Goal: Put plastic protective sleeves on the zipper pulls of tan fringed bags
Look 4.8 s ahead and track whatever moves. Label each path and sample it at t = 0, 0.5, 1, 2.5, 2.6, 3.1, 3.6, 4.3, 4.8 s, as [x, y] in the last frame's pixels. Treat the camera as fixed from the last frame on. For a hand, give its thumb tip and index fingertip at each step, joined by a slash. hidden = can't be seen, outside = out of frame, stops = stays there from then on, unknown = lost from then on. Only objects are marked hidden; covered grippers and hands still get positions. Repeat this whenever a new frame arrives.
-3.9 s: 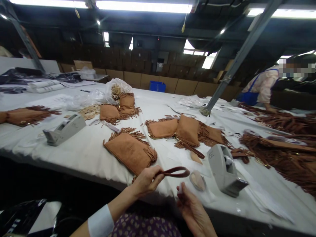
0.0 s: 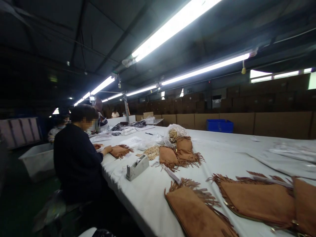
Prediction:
tan fringed bag with wrist strap: hidden hidden [200, 236] outside [195, 236] [196, 235] outside outside outside

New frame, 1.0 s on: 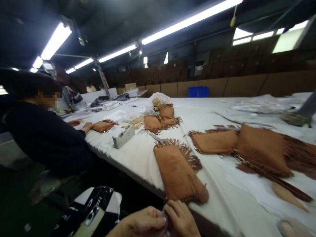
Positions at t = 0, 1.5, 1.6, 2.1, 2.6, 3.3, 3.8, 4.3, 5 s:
long clear plastic sleeve: [164, 223] [149, 232] [150, 232] outside [153, 234] [156, 229] [148, 229] [151, 234] [152, 232]
left hand: [166, 221]/[164, 236] [160, 221]/[157, 226] [160, 219]/[158, 225] [166, 205]/[166, 214] [164, 200]/[162, 212] [165, 198]/[160, 207] [157, 190]/[160, 204] [159, 204]/[163, 217] [160, 205]/[159, 207]
right hand: [170, 215]/[164, 212] [168, 202]/[165, 204] [168, 202]/[166, 203] [169, 209]/[166, 207] [177, 213]/[173, 217] [170, 214]/[164, 213] [160, 200]/[162, 212] stops

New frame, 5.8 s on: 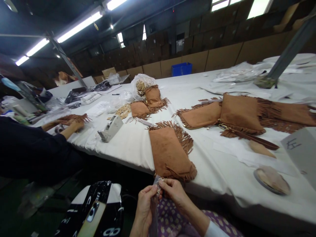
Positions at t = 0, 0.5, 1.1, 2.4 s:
long clear plastic sleeve: [155, 204] [155, 201] [148, 206] [159, 189]
left hand: [158, 184]/[159, 189] [157, 180]/[159, 185] [154, 192]/[154, 198] [158, 183]/[159, 180]

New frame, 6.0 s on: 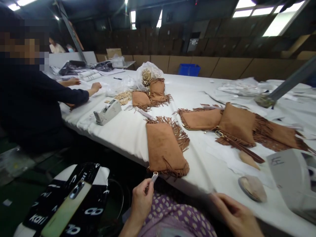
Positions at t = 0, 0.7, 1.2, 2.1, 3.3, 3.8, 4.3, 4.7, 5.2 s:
tan fringed bag with wrist strap: [165, 148] [166, 148] [166, 147] [168, 148] [170, 148] [176, 150] [176, 152] [176, 153] [169, 163]
long clear plastic sleeve: [152, 184] [154, 183] [155, 184] [158, 199] [176, 207] hidden hidden hidden [255, 211]
left hand: [154, 181]/[156, 183] [152, 183]/[158, 182] [156, 180]/[158, 177] [157, 178]/[157, 187] [155, 180]/[155, 182] [177, 185]/[182, 173] [205, 188]/[211, 187] [203, 175]/[200, 183] [210, 174]/[205, 182]

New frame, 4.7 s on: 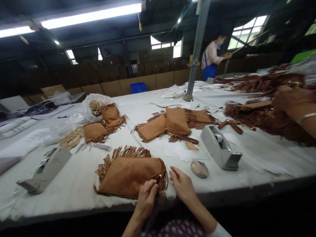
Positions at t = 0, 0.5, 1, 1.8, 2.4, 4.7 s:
tan fringed bag with wrist strap: [130, 176] [125, 192] [126, 190] [125, 188] [125, 185] [126, 183]
left hand: [157, 182]/[159, 192] [161, 178]/[163, 188] [165, 183]/[165, 184] [165, 179]/[166, 181] [165, 177]/[166, 180] [158, 172]/[161, 180]
right hand: [169, 171]/[167, 170] [165, 161]/[161, 165] [180, 175]/[178, 181] [202, 168]/[199, 171] [206, 159]/[204, 156] [193, 146]/[192, 140]

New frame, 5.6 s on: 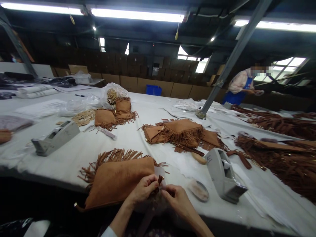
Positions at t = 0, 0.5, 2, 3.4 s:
short clear plastic sleeve: [160, 188] hidden [169, 179] outside
left hand: [160, 182]/[157, 186] [158, 181]/[159, 183] [162, 188]/[162, 189] outside

